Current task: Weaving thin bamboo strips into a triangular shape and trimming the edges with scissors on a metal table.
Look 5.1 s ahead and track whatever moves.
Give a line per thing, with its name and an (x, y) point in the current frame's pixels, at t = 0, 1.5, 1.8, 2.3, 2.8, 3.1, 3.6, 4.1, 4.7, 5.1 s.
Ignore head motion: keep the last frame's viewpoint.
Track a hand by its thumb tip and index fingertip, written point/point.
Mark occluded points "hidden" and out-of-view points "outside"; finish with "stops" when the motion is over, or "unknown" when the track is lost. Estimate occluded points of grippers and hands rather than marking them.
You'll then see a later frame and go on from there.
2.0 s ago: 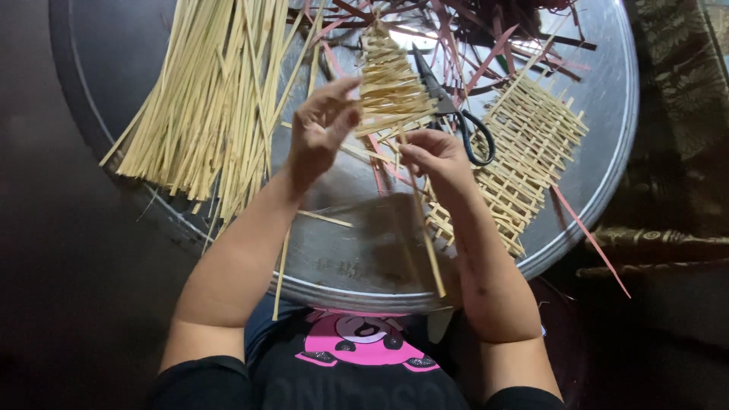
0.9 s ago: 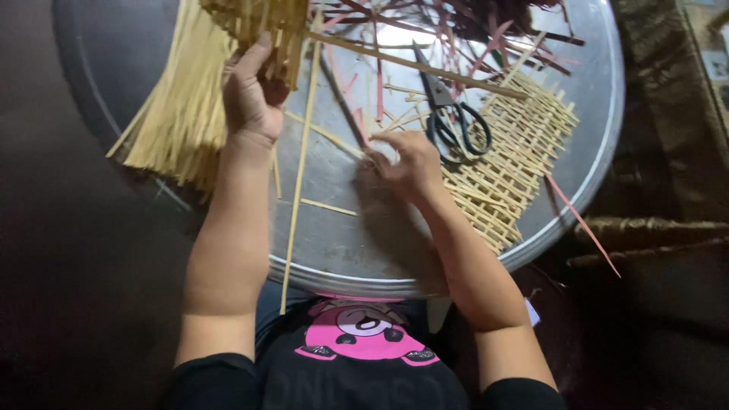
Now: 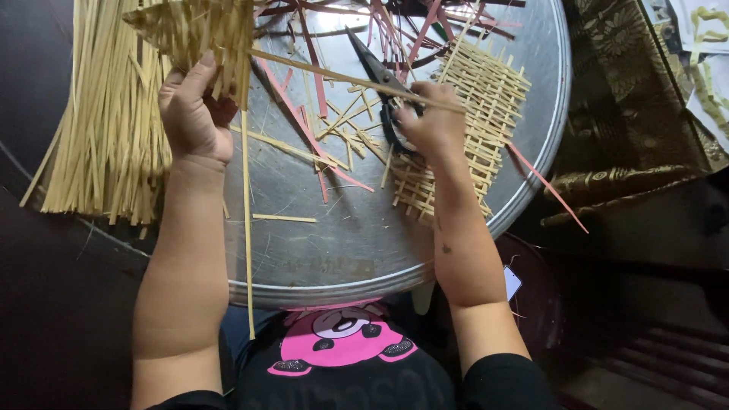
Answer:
triangular woven bamboo piece with long stem: (203, 40) (206, 47) (239, 53) (283, 78) (324, 117) (318, 125) (314, 129) (307, 136) (303, 138) (297, 139)
thin bamboo strip: hidden hidden (349, 120) (367, 150) (391, 142) (368, 133) (358, 126) (351, 125) (343, 139) (345, 142)
left hand: (214, 55)/(206, 57) (234, 72)/(220, 69) (267, 83)/(255, 72) (322, 101)/(314, 93) (265, 96)/(281, 76) (309, 125)/(298, 92) (302, 113)/(300, 98) (306, 106)/(310, 108) (306, 103)/(312, 105) (303, 100)/(306, 105)

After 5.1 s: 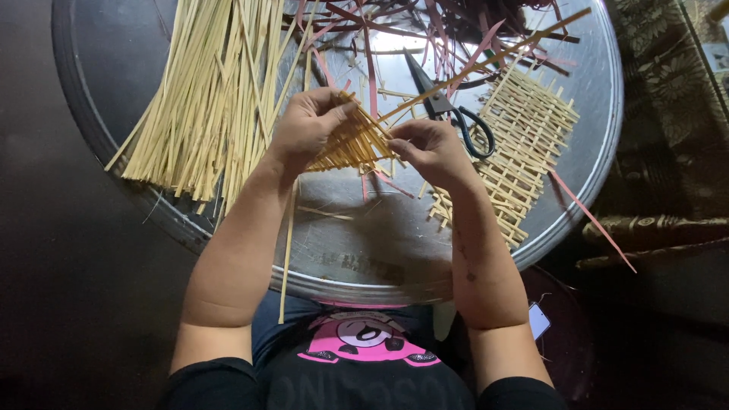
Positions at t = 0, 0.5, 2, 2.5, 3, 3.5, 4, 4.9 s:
triangular woven bamboo piece with long stem: (351, 139) (347, 141) (343, 139) (343, 134) (343, 127) (339, 122) (341, 129) (370, 128)
thin bamboo strip: (393, 148) (393, 152) (390, 139) (389, 132) (392, 124) (389, 124) (398, 118) (502, 165)
left hand: (363, 103)/(365, 108) (360, 100)/(357, 106) (343, 95)/(350, 103) (341, 90)/(345, 96) (338, 79)/(343, 88) (332, 81)/(335, 91) (326, 88)/(323, 101) (367, 105)/(372, 117)
right hand: (389, 144)/(385, 136) (395, 156)/(387, 151) (387, 148)/(382, 136) (384, 140)/(381, 127) (390, 127)/(389, 122) (391, 131)/(388, 126) (409, 125)/(409, 129) (413, 132)/(417, 144)

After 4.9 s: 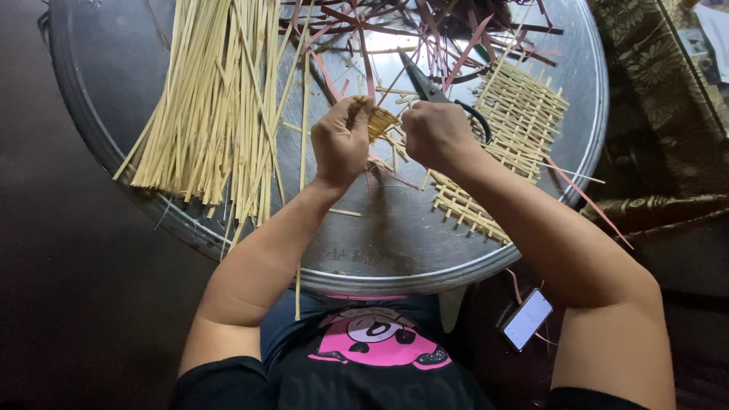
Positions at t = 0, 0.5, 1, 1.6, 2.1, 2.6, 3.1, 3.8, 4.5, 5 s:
triangular woven bamboo piece with long stem: (376, 121) (395, 124) (382, 116) (374, 129) (370, 136) (368, 133) (371, 134) (378, 131) (372, 139) (375, 147)
thin bamboo strip: (501, 150) (423, 123) (432, 143) (402, 222) (414, 140) (411, 128) (403, 125) (413, 126) (399, 127) (344, 81)
left hand: (372, 99)/(377, 110) (396, 123)/(405, 120) (373, 99)/(382, 100) (370, 83)/(373, 90) (367, 93)/(370, 100) (365, 90)/(369, 97) (375, 95)/(377, 104) (376, 95)/(381, 105) (380, 100)/(380, 105) (385, 114)/(388, 111)
right hand: (413, 125)/(418, 135) (419, 126)/(416, 132) (419, 121)/(414, 117) (423, 123)/(424, 109) (409, 144)/(409, 136) (410, 124)/(408, 125) (404, 125)/(402, 126) (423, 106)/(420, 112) (404, 137)/(401, 129) (408, 143)/(405, 136)

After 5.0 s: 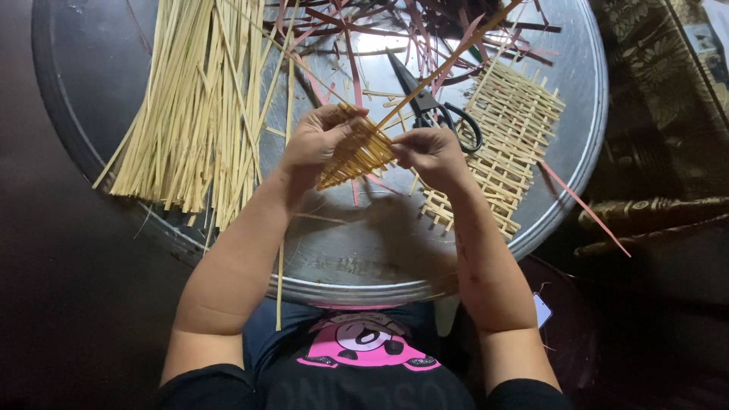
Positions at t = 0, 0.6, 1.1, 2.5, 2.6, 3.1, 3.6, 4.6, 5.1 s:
triangular woven bamboo piece with long stem: (358, 153) (367, 165) (350, 134) (349, 147) (349, 148) (349, 141) (346, 142) (371, 212) (367, 212)
thin bamboo strip: (325, 85) (330, 87) (276, 70) (305, 74) (295, 68) (293, 67) (301, 79) (396, 222) (393, 221)
left hand: (365, 120)/(368, 117) (380, 134)/(380, 131) (341, 96)/(346, 90) (356, 110)/(359, 105) (355, 110)/(358, 102) (352, 109)/(355, 104) (359, 104)/(354, 112) (404, 195)/(396, 199) (403, 196)/(396, 197)
right hand: (394, 148)/(390, 140) (407, 121)/(405, 113) (404, 125)/(404, 118) (385, 151)/(381, 141) (385, 150)/(383, 139) (384, 146)/(381, 137) (379, 152)/(379, 145) (395, 146)/(394, 154) (401, 154)/(394, 164)

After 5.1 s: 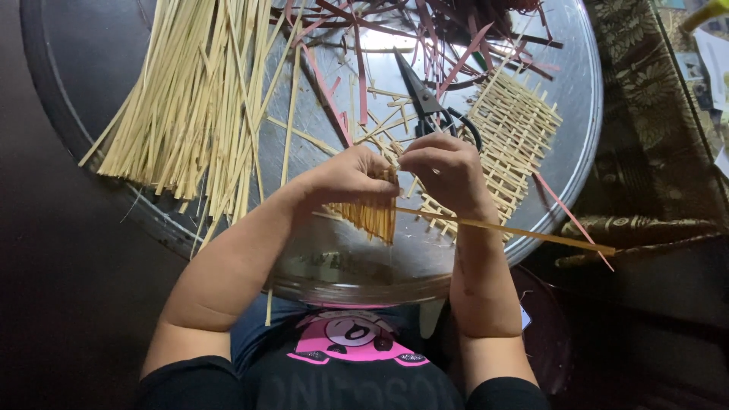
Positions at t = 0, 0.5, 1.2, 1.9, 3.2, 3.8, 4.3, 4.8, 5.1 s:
triangular woven bamboo piece with long stem: (367, 211) (373, 204) (373, 204) (369, 192) (353, 145) (353, 144) (355, 146) (367, 146) (377, 148)
thin bamboo strip: (392, 222) (396, 213) (395, 208) (399, 186) hidden hidden hidden hidden hidden
left hand: (404, 197)/(397, 198) (397, 185)/(397, 189) (394, 183)/(390, 185) (398, 164)/(399, 151) (360, 110)/(349, 76) (363, 110)/(349, 73) (366, 110)/(363, 104) (364, 111)/(363, 105) (373, 113)/(372, 109)
right hand: (405, 155)/(397, 165) (395, 162)/(395, 167) (389, 170)/(391, 176) (398, 165)/(395, 164) (490, 108)/(502, 96) (405, 130)/(403, 126) (406, 129)/(405, 125) (413, 124)/(408, 130) (423, 122)/(414, 133)

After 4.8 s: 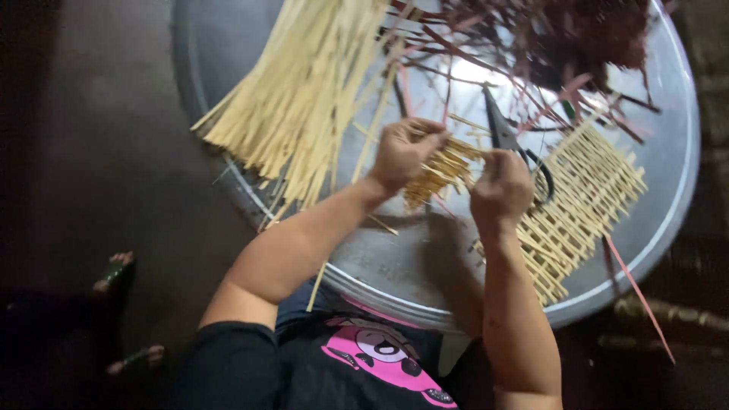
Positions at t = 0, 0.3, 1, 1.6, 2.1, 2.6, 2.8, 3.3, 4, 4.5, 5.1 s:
triangular woven bamboo piece with long stem: (442, 169) (453, 173) (432, 172) (453, 170) (435, 163) (416, 136) (435, 150) (438, 168) (447, 167) (443, 171) (439, 170)
left hand: (448, 135)/(449, 129) (459, 139)/(459, 135) (446, 143)/(451, 138) (454, 136)/(455, 131) (442, 135)/(446, 131) (404, 88)/(405, 84) (436, 112)/(433, 107) (453, 128)/(452, 122) (462, 151)/(463, 145) (455, 156)/(464, 119) (455, 158)/(465, 126)
right hand: (493, 157)/(486, 161) (504, 156)/(493, 165) (485, 176)/(484, 170) (506, 136)/(502, 144) (491, 155)/(492, 152) (602, 146)/(589, 140) (526, 136)/(542, 116) (482, 150)/(485, 141) (500, 152)/(499, 150) (472, 174)/(472, 167) (469, 176)/(469, 168)

